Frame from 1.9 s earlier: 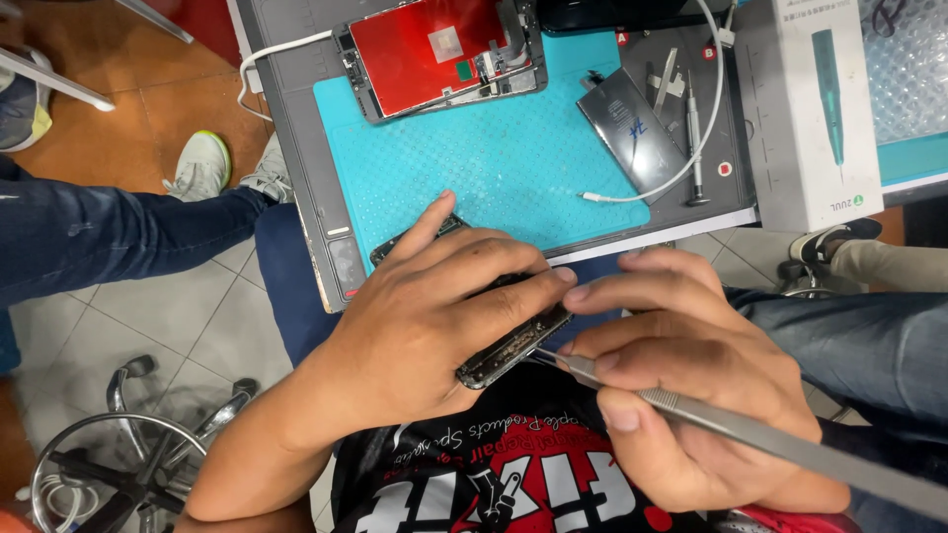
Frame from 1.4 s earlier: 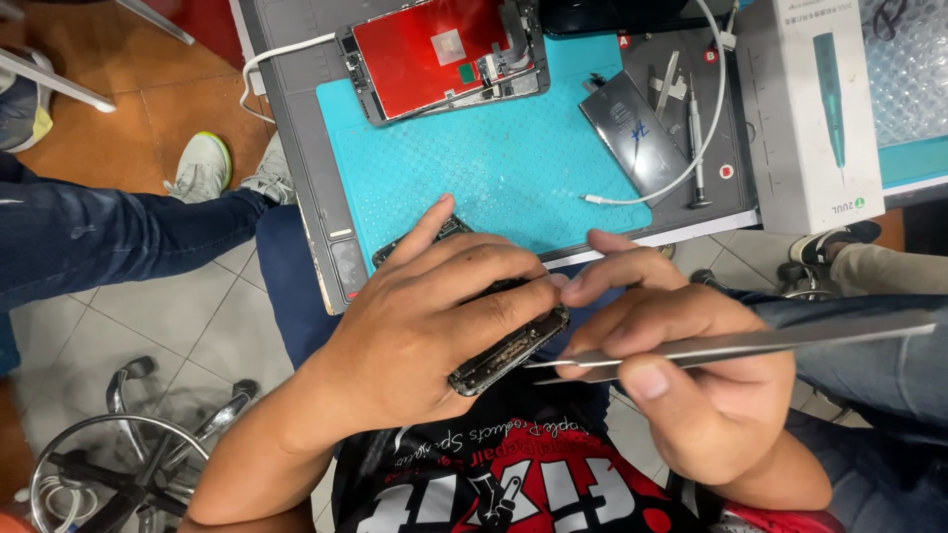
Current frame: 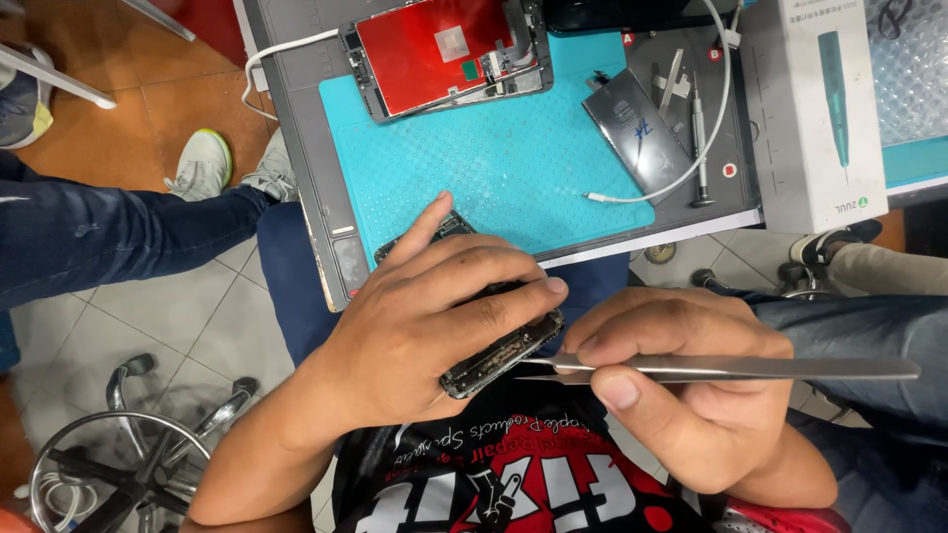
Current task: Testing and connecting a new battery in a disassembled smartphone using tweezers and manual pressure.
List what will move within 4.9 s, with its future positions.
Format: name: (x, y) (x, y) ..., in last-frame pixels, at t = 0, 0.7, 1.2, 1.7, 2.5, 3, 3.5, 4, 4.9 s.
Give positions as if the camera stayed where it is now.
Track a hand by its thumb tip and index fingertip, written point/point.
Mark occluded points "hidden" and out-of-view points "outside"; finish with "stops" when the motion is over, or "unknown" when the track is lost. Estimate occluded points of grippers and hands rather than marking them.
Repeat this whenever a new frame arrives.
opened smartphone body: (471, 302) (470, 303) (472, 305) (471, 305) (471, 303) (468, 303) (477, 319) (491, 337) (479, 319)
long metal tweezers: (718, 369) (724, 402) (719, 458) (724, 387) (721, 384) (723, 411) (713, 420) (709, 443) (701, 440)
left hand: (539, 372)/(556, 295) (534, 372)/(556, 297) (519, 350)/(557, 296) (534, 367)/(555, 296) (537, 369)/(555, 294) (534, 365)/(552, 296) (523, 357)/(563, 327) (530, 367)/(573, 361) (526, 359)/(563, 331)
right hand: (602, 372)/(592, 358) (598, 383)/(593, 374) (603, 408)/(603, 384) (603, 380)/(597, 361) (603, 377)/(595, 361) (601, 391)/(597, 369) (665, 420)/(650, 389) (679, 448)/(662, 421) (649, 422)/(646, 406)

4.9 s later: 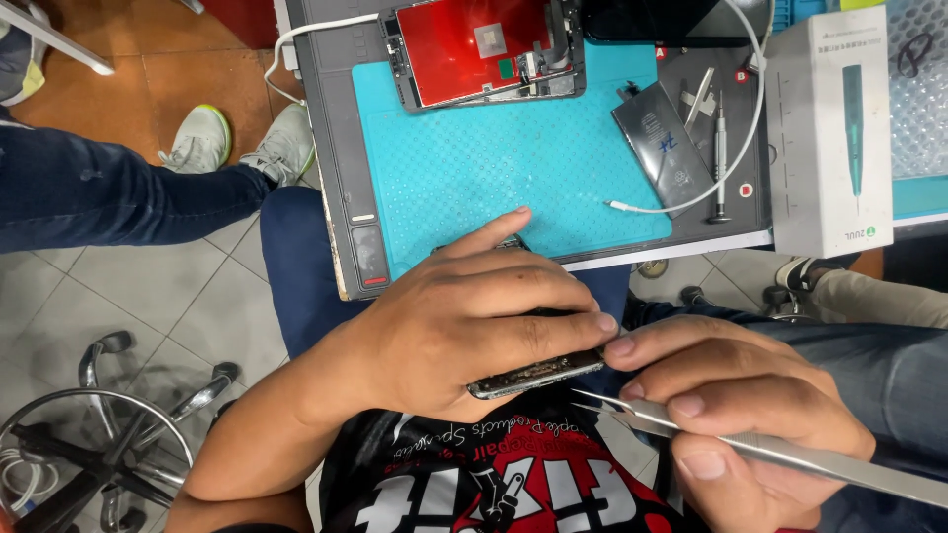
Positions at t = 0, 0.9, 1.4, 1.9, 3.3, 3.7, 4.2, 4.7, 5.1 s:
opened smartphone body: (512, 315) (517, 311) (516, 309) (522, 315) (490, 193) (486, 206) stops
long metal tweezers: (763, 446) (732, 473) (782, 411) (777, 457) (760, 131) (771, 145) stops
white charging cable: (757, 118) (757, 118) (757, 118) (757, 118) (757, 118) (774, 105) (731, 98) (740, 96) (740, 93)
left hand: (556, 358)/(599, 333) (569, 360)/(608, 311) (557, 348)/(603, 319) (567, 360)/(610, 321) (612, 269)/(575, 135) (492, 262)/(499, 173) (459, 264)/(435, 169) stops
right hand: (690, 427)/(684, 411) (636, 423)/(647, 410) (707, 423)/(687, 391) (651, 434)/(644, 399) (749, 184)/(773, 155) (646, 212)/(643, 194) (610, 223)/(605, 215) (608, 206)/(605, 216) (607, 208)/(599, 216)

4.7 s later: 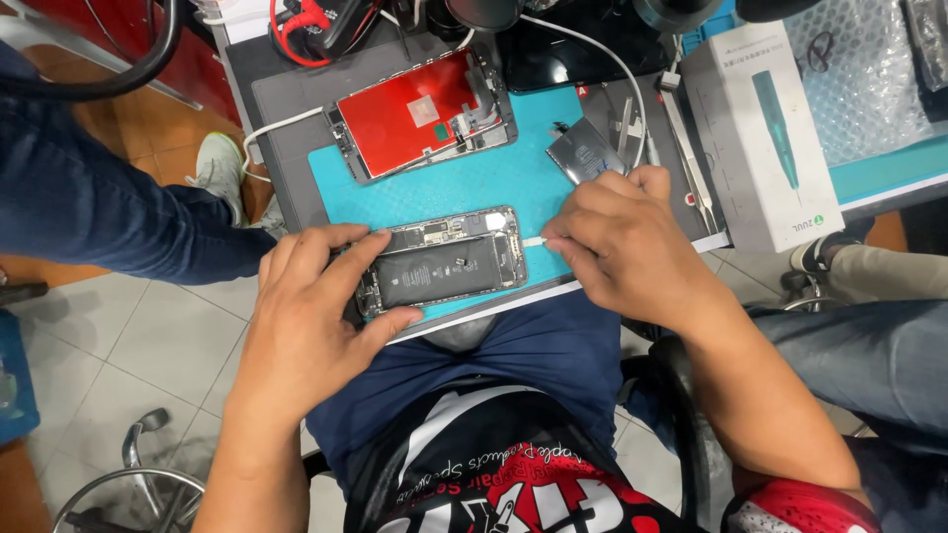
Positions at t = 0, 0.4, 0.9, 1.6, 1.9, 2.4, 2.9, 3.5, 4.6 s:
white charging cable: (644, 124) (642, 123) (642, 114) (644, 99) (643, 98) (643, 100) (649, 110) stops
left hand: (418, 313)/(383, 236) (420, 314)/(382, 234) (419, 315)/(385, 242) (419, 312)/(389, 251) (418, 311)/(390, 250) (419, 311)/(392, 252) (421, 310)/(392, 247) (420, 310)/(391, 250) (464, 317)/(434, 230)
right hand: (553, 238)/(552, 247) (549, 240)/(546, 248) (541, 239)/(541, 246) (539, 241)/(539, 246) (541, 240)/(541, 244) (543, 237)/(536, 233) (545, 298)/(543, 296) (539, 299)/(543, 298) (538, 257)/(542, 236)

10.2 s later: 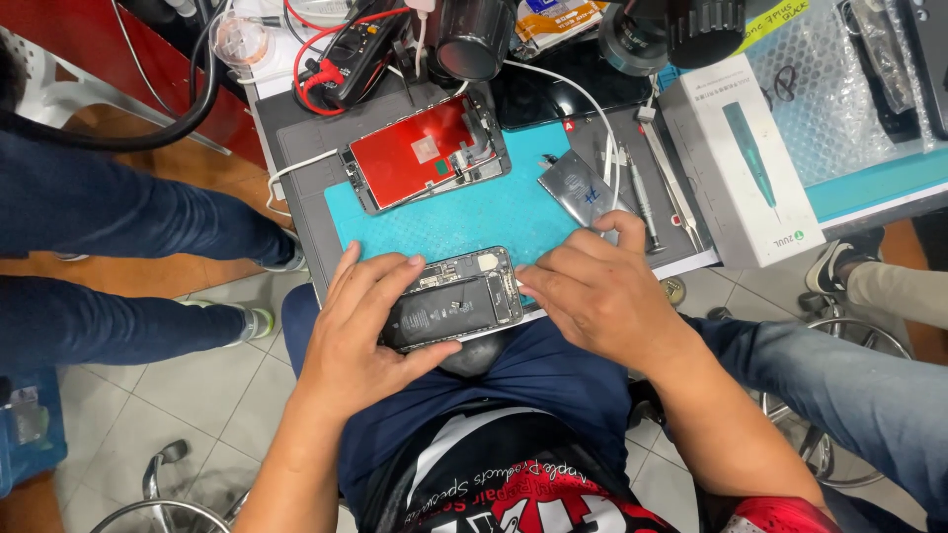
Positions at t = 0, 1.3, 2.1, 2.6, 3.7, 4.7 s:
white charging cable: (613, 142) (613, 143) (617, 142) (615, 141) (631, 136) (637, 134)
black battery with blue marking: (582, 194) (582, 194) (582, 194) (582, 194) (582, 194) (600, 205)
left hand: (460, 345)/(418, 264) (458, 347)/(427, 293) (460, 339)/(436, 283) (461, 338)/(437, 282) (463, 346)/(434, 280) (460, 347)/(435, 272)
right hand: (520, 277)/(522, 277) (522, 277)/(523, 277) (529, 270)/(526, 273) (530, 274)/(528, 276) (543, 260)/(539, 256) (611, 251)/(642, 205)

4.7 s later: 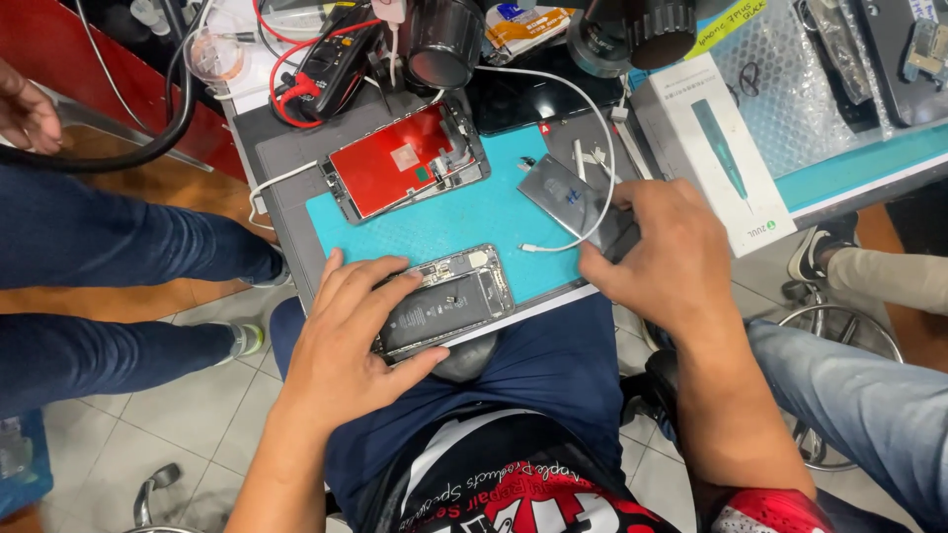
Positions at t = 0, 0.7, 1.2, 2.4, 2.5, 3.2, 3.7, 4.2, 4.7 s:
opened smartphone body: (432, 303) (414, 290) (410, 300) (406, 297) (407, 296) (422, 300) (426, 299) (433, 299) (432, 304)
black battery with blue marking: (578, 204) (438, 315) (421, 310) (424, 312) stops
left hand: (447, 351)/(418, 278) (434, 389)/(391, 280) (422, 344)/(410, 314) (425, 344)/(406, 312) (425, 343)/(407, 312) (428, 347)/(409, 312) (452, 353)/(427, 285) (462, 361)/(432, 281) (415, 347)/(382, 270)
right hand: (592, 249)/(618, 202) (469, 339)/(480, 299) (448, 329)/(435, 285) (446, 333)/(425, 281) (447, 336)/(428, 280) (536, 241)/(532, 249) (538, 259)/(554, 263) (528, 263)/(541, 265) (528, 268)/(533, 274)

